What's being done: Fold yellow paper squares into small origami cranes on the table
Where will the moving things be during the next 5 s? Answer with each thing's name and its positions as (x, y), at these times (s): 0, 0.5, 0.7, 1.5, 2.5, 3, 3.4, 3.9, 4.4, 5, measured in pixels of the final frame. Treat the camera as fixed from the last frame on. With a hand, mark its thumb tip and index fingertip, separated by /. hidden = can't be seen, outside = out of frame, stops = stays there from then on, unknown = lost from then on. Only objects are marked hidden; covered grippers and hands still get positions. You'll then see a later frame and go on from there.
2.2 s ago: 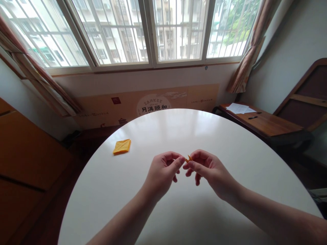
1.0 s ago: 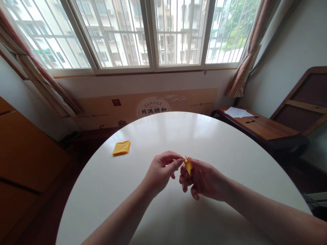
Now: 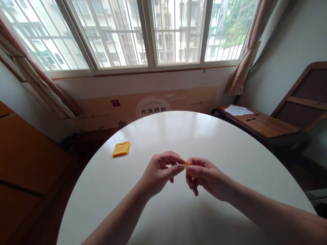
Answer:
small yellow origami crane: (188, 168) (189, 173) (189, 171) (193, 168) (193, 155) (188, 164) (187, 171) (189, 176) (186, 171) (185, 165)
left hand: (187, 166)/(186, 167) (188, 173)/(187, 174) (184, 179)/(187, 180) (185, 176)/(192, 177) (183, 160)/(184, 164) (187, 164)/(185, 167) (182, 167)/(182, 171) (182, 171)/(185, 176) (182, 167)/(184, 170) (181, 163)/(181, 164)
right hand: (187, 169)/(189, 175) (189, 174)/(191, 179) (188, 177)/(190, 179) (192, 175)/(190, 175) (190, 160)/(191, 165) (188, 160)/(187, 167) (185, 164)/(184, 168) (184, 169)/(185, 172) (185, 165)/(185, 167) (189, 164)/(189, 166)

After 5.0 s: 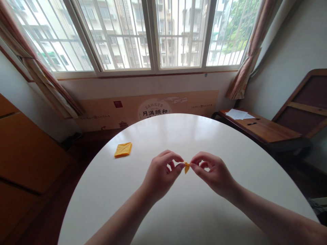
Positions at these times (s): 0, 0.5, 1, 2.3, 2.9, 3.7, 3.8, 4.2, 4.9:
small yellow origami crane: (186, 167) (188, 161) (186, 167) (190, 170) (182, 157) (183, 162) (183, 162) (186, 157) (220, 130)
left hand: (183, 164)/(183, 165) (190, 163)/(188, 169) (188, 165)/(183, 172) (191, 167)/(183, 178) (181, 157)/(178, 168) (185, 170)/(184, 176) (185, 170)/(184, 177) (168, 157)/(174, 167) (175, 163)/(177, 168)
right hand: (191, 165)/(190, 167) (192, 167)/(192, 170) (188, 165)/(189, 176) (193, 168)/(198, 178) (194, 154)/(194, 160) (187, 164)/(187, 163) (187, 165)/(186, 165) (190, 156)/(190, 157) (225, 126)/(225, 124)

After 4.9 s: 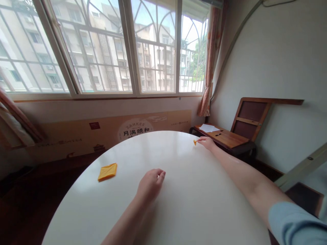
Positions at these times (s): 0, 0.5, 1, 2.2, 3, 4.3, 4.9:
small yellow origami crane: (195, 142) (189, 140) stops
yellow paper square: (108, 171) (108, 171) (108, 171) (108, 171) (113, 169) (158, 162) (168, 177)
left hand: (163, 173)/(165, 178) (165, 177)/(164, 170) (165, 181)/(165, 172) (172, 180)/(165, 168) (116, 172)/(112, 170) (157, 170)/(158, 172) (144, 168)/(142, 168)
right hand: (198, 139)/(198, 137) (191, 137)/(191, 135) (191, 137)/(191, 135) (194, 143)/(195, 140) (197, 156)/(198, 152) (197, 156)/(199, 152) (191, 157)/(191, 152)

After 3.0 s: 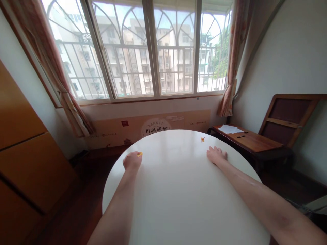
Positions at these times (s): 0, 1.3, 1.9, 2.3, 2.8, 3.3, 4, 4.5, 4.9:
yellow paper square: (140, 154) (173, 153) (181, 166) (181, 166) (181, 165) (180, 159) (180, 157) (180, 159) (181, 160)
left hand: (143, 156)/(140, 155) (172, 157)/(172, 159) (162, 156)/(160, 156) (164, 156)/(161, 155) (174, 160)/(174, 158) (178, 153)/(177, 162) (176, 152)/(174, 157) (177, 155)/(175, 155) (175, 157)/(176, 157)
right hand: (209, 153)/(211, 149) (209, 153)/(211, 149) (203, 152)/(203, 148) (186, 153)/(183, 155) (185, 164)/(184, 162) (181, 155)/(181, 159) (182, 152)/(185, 156) (181, 154)/(181, 153) (184, 156)/(182, 156)

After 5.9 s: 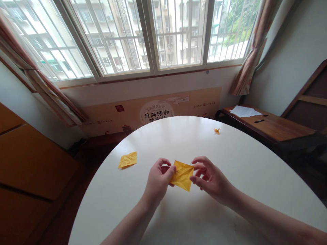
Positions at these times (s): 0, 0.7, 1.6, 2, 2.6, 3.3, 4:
yellow paper square: (182, 175) (184, 186) (183, 177) (188, 173) (186, 175) (187, 177) (189, 178)
left hand: (178, 165)/(171, 167) (183, 174)/(179, 169) (172, 173)/(180, 175) (178, 165)/(183, 165) (182, 173)/(185, 172) (187, 177)/(183, 170) (186, 177)/(182, 170)
right hand: (190, 177)/(191, 166) (189, 184)/(185, 181) (190, 172)/(184, 180) (190, 171)/(187, 171) (193, 175)/(187, 172) (198, 179)/(188, 177) (193, 181)/(186, 168)

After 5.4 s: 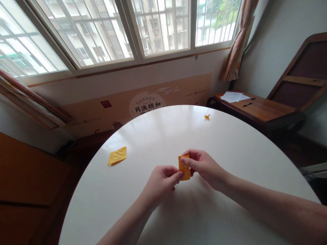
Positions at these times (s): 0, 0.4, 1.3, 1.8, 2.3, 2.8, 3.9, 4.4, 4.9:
yellow paper square: (184, 168) (184, 173) (190, 184) (189, 185) (190, 185) (186, 182) (187, 181) (185, 177) (183, 174)
left hand: (185, 172)/(185, 179) (181, 168)/(181, 170) (182, 173)/(182, 176) (183, 176)/(183, 177) (182, 175)/(184, 179) (180, 171)/(181, 175) (180, 170)/(181, 176) (178, 167)/(178, 173) (176, 165)/(175, 171)
right hand: (180, 159)/(181, 163) (178, 163)/(178, 167) (181, 170)/(187, 180) (180, 170)/(185, 179) (180, 171)/(187, 180) (180, 170)/(184, 177) (181, 164)/(188, 176) (178, 163)/(184, 172) (178, 165)/(184, 175)

